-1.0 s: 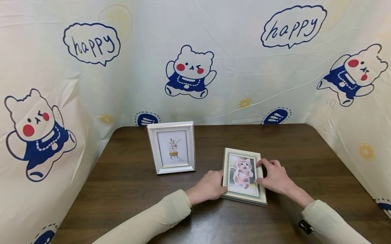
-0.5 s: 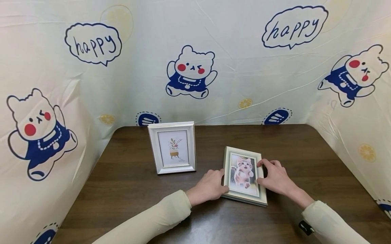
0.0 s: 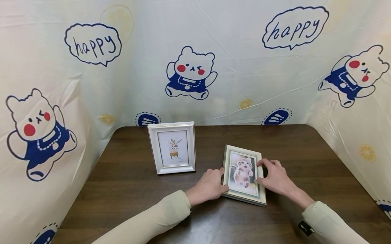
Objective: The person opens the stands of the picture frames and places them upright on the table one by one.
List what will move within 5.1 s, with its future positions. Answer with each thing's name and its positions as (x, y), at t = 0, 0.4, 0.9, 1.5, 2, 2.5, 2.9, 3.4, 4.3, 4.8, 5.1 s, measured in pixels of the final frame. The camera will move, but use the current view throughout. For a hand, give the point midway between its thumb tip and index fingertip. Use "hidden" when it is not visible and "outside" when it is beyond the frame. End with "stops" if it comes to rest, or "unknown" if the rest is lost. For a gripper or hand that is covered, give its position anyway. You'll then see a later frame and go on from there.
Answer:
blue and cream picture frame with kitten photo: (243, 173) (242, 172) (242, 169) (241, 167) (240, 166) (239, 164) (238, 163) (237, 161) stops
left hand: (220, 178) (218, 176) (218, 172) (217, 170) (215, 168) stops
right hand: (252, 173) (251, 173) (251, 171) (250, 168) (250, 166) (248, 165) (248, 163) (247, 161) (247, 159) stops

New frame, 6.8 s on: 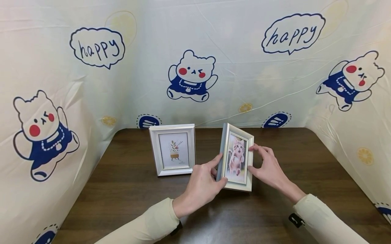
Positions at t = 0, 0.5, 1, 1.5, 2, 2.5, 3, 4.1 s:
right hand: (244, 158) (243, 158) (243, 158) (242, 158) (243, 153) (240, 146) (230, 143) (223, 142)

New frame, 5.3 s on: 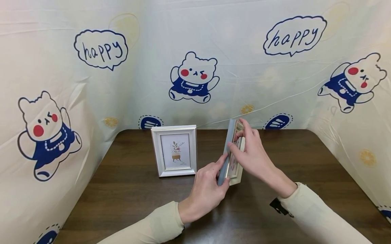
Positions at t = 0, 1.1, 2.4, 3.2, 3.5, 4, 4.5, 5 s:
left hand: (222, 166) (224, 166) (226, 167) (228, 168) stops

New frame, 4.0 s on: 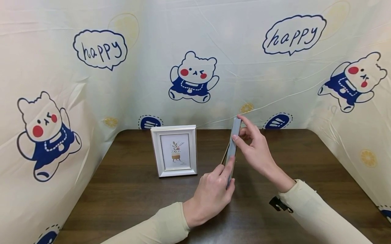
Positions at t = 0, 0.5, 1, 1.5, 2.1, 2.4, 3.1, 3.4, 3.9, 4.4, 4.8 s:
left hand: (228, 169) (229, 169) (230, 169) (231, 170) (232, 171) (235, 173) (216, 153) (219, 154) stops

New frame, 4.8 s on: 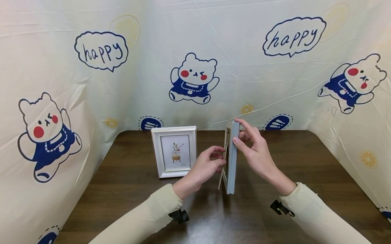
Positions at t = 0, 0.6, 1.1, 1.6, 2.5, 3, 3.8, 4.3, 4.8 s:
left hand: (221, 157) (220, 156) (219, 157) (219, 156) (216, 156) (215, 155) (215, 156) (214, 155) (212, 149)

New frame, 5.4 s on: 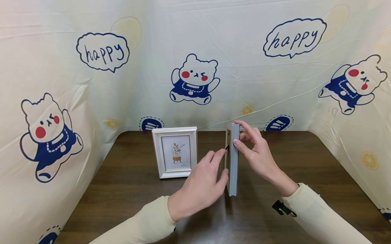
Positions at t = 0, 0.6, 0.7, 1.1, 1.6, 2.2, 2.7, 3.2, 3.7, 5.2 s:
blue and cream picture frame with kitten photo: (233, 158) (234, 157) (234, 156) (233, 156) (234, 155) (234, 154) (233, 153) (233, 152) stops
left hand: (222, 160) (226, 169) (226, 171) (228, 175) (229, 174) (229, 174) (229, 173) (228, 172) (226, 170) (222, 166)

